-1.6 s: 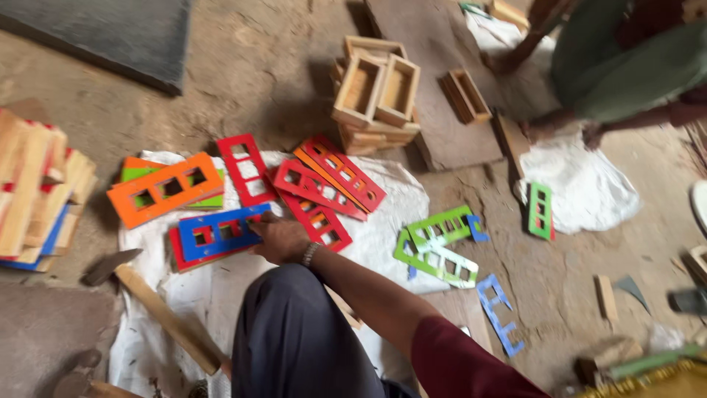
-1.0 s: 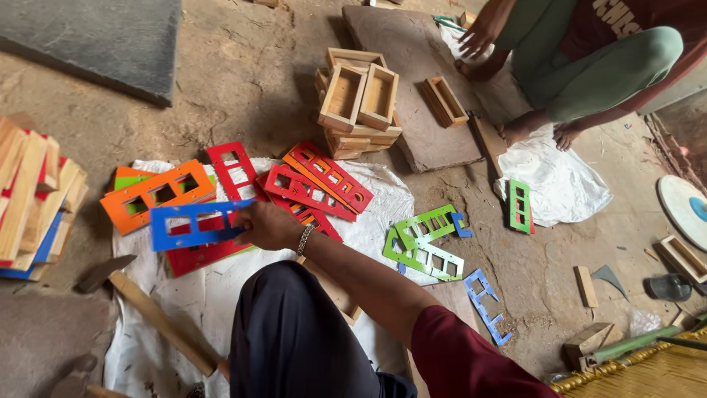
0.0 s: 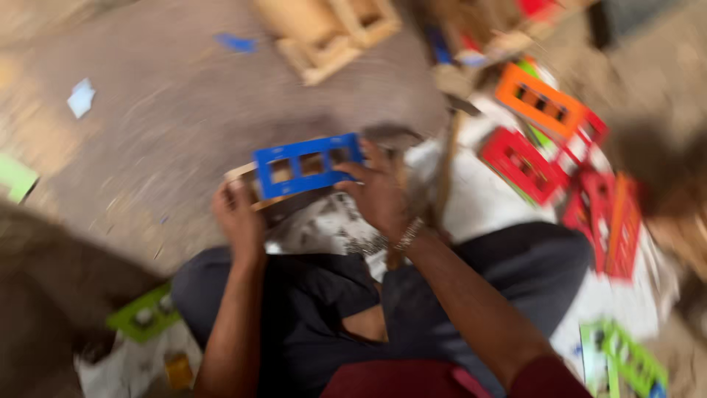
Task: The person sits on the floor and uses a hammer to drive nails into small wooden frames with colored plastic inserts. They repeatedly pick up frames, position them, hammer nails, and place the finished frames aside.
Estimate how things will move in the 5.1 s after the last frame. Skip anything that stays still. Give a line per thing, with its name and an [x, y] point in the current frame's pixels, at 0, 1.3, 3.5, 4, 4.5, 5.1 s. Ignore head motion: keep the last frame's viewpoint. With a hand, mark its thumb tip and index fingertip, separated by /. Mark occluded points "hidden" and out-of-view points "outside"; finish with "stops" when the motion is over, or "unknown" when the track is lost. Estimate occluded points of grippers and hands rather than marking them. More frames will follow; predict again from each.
blue plastic plate with three square holes: [309, 166] [293, 173] hidden [260, 168] stops
small wooden box frame: [278, 180] [296, 179] hidden [262, 173] stops
ball-peen hammer with wooden handle: [392, 196] [392, 196] [382, 179] [395, 185] [369, 207] [368, 208]
left hand: [239, 187]/[237, 186] [256, 204]/[233, 164] unknown
right hand: [334, 192]/[335, 172] [333, 180]/[299, 135] [378, 207]/[399, 177] [406, 201]/[412, 183] [356, 220]/[383, 191] [354, 221]/[380, 192]

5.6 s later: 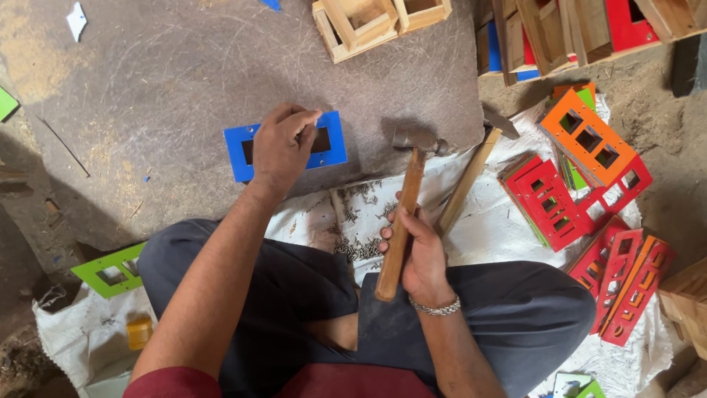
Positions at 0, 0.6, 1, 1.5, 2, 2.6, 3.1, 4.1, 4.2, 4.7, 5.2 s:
ball-peen hammer with wooden handle: [404, 212] [375, 198] [350, 174] [349, 170] [352, 169] [364, 174] [350, 169] [401, 216] [403, 215] [401, 219] [398, 209]
left hand: [314, 124]/[318, 114] [310, 129]/[315, 117] [307, 128]/[286, 94] [306, 127]/[280, 95] [308, 128]/[278, 90] [296, 133]/[271, 90] [295, 131]/[272, 91] [260, 187]/[235, 116] [276, 190]/[248, 122] [358, 259]/[362, 249] [336, 224]/[339, 215]
right hand: [404, 211]/[400, 198] [367, 227]/[389, 187] [345, 201]/[355, 159] [344, 197]/[352, 156] [347, 199]/[358, 158] [362, 191]/[380, 160] [350, 191]/[362, 155] [397, 213]/[411, 186] [399, 210]/[403, 197] [395, 209]/[397, 205] [390, 206]/[392, 205]

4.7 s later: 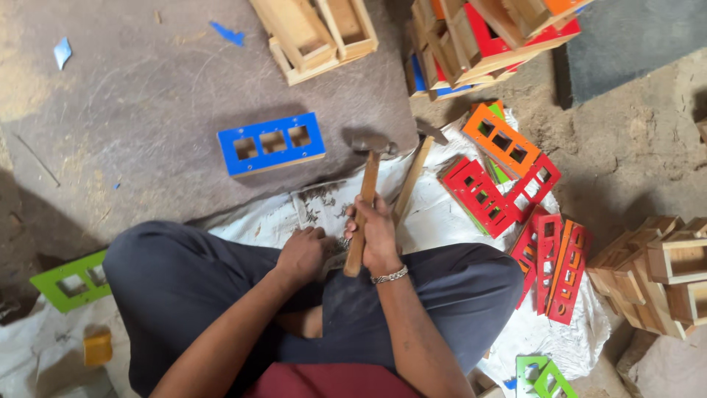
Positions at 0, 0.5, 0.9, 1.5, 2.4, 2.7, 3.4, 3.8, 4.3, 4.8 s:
ball-peen hammer with wooden handle: [365, 206] [361, 197] [361, 203] [359, 199] [284, 159] [270, 157] [270, 157] [357, 98] [277, 134] [342, 199]
small metal nail: hidden hidden [231, 138] [240, 125] [236, 123] [235, 125] [236, 129] hidden hidden hidden
left hand: [329, 253]/[332, 243] [306, 214]/[309, 205] [228, 141]/[230, 132] [237, 124]/[239, 119] [237, 132]/[219, 110] [234, 131]/[205, 107] [235, 132]/[203, 106] [225, 137]/[194, 105] [224, 135]/[197, 108] [253, 162]/[240, 110]
right hand: [359, 197]/[361, 194] [354, 195]/[356, 194] [354, 197]/[359, 198] [350, 194]/[354, 192] [282, 192]/[289, 154] [272, 186]/[273, 148] [274, 187]/[272, 149] [308, 163]/[331, 119] [276, 177]/[284, 139] [329, 214]/[351, 179]

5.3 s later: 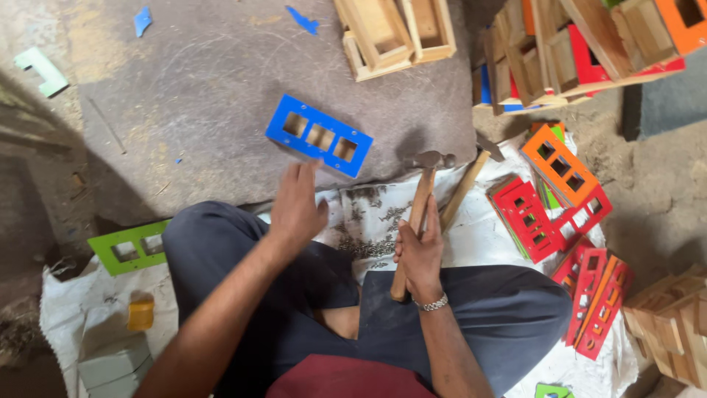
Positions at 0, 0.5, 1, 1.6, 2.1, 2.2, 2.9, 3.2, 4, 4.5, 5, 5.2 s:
ball-peen hammer with wooden handle: [414, 221] [415, 224] [405, 216] [401, 218] [399, 217] [399, 216] [401, 215] [401, 214] [381, 172] [384, 171] [385, 168] [379, 171]
small metal nail: hidden hidden hidden hidden [340, 152] [339, 135] [349, 121] stops
left hand: [325, 198]/[319, 157] [334, 165]/[337, 120] [364, 255]/[366, 245] [370, 240]/[367, 238] [338, 157]/[343, 150] [335, 142]/[340, 133] [346, 128]/[351, 119] [348, 131]/[353, 122] [346, 130]/[328, 93] stops
right hand: [399, 225]/[431, 198] [400, 225]/[433, 199] [389, 224]/[417, 193] [386, 222]/[411, 193] [386, 220]/[412, 192] [386, 219]/[412, 192] [385, 218]/[413, 191] [386, 225]/[416, 195] [372, 196]/[386, 157] stops

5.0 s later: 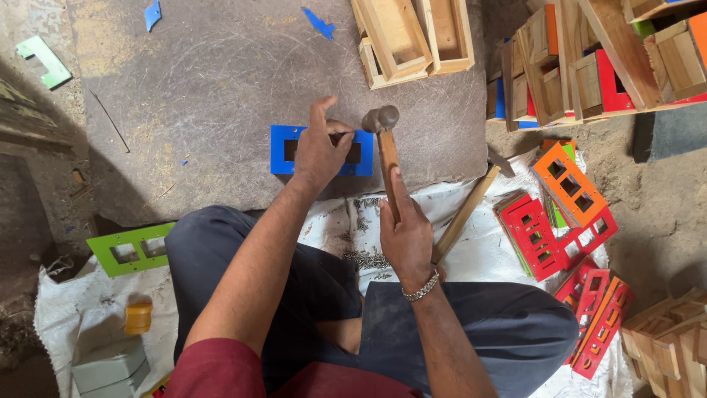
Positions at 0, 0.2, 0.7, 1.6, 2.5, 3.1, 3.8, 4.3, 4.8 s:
ball-peen hammer with wooden handle: [391, 179] [384, 181] [387, 178] [380, 178] [413, 239] [412, 242] [414, 238] [414, 238] [375, 219]
left hand: [350, 137]/[331, 100] [350, 137]/[332, 98] [349, 137]/[326, 94] [336, 131]/[327, 97] [373, 173]/[367, 152] [372, 271]/[372, 264] [293, 142]/[296, 134] [294, 135]/[299, 127] [293, 139]/[297, 129]
right hand: [380, 203]/[394, 168] [378, 205]/[393, 168] [378, 202]/[395, 167] [376, 199]/[391, 165] [400, 240]/[428, 210] [403, 241]/[426, 214] [405, 237]/[429, 210] [400, 239]/[431, 211] [365, 239]/[384, 200]

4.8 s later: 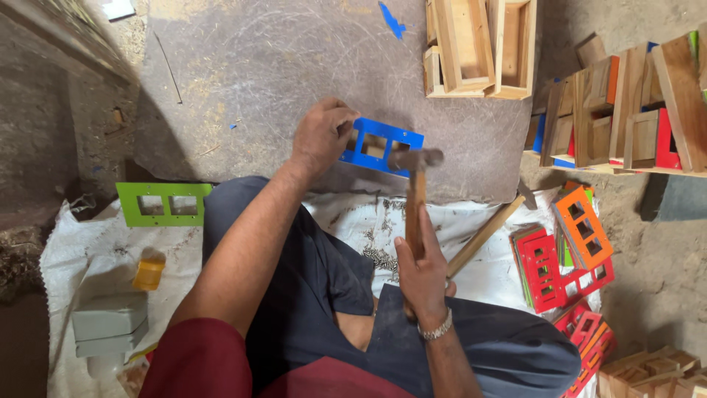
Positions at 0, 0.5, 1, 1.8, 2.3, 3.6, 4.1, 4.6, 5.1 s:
blue plastic plate with three square holes: [374, 146] [374, 146] [374, 146] [374, 146] [374, 146] [375, 149] [372, 166] [566, 129] outside
small wooden box frame: [374, 149] [374, 149] [374, 149] [374, 149] [374, 149] [381, 127] [371, 171] [567, 142] outside
ball-peen hammer with wooden handle: [414, 221] [384, 172] [383, 166] [406, 146] [408, 194] [439, 213] [449, 266] [456, 259] [460, 258]
left hand: [348, 124]/[356, 115] [344, 119]/[331, 87] [345, 121]/[327, 85] [331, 116]/[322, 84] [328, 115]/[319, 83] [381, 151]/[385, 108] [368, 189]/[378, 136] [555, 164]/[654, 116] outside
right hand: [399, 238]/[427, 205] [372, 195]/[388, 158] [371, 194]/[386, 155] [386, 179]/[411, 148] [391, 213]/[418, 181] [421, 248]/[457, 206] [446, 256]/[467, 234] [461, 251]/[471, 236] [465, 253]/[472, 238]

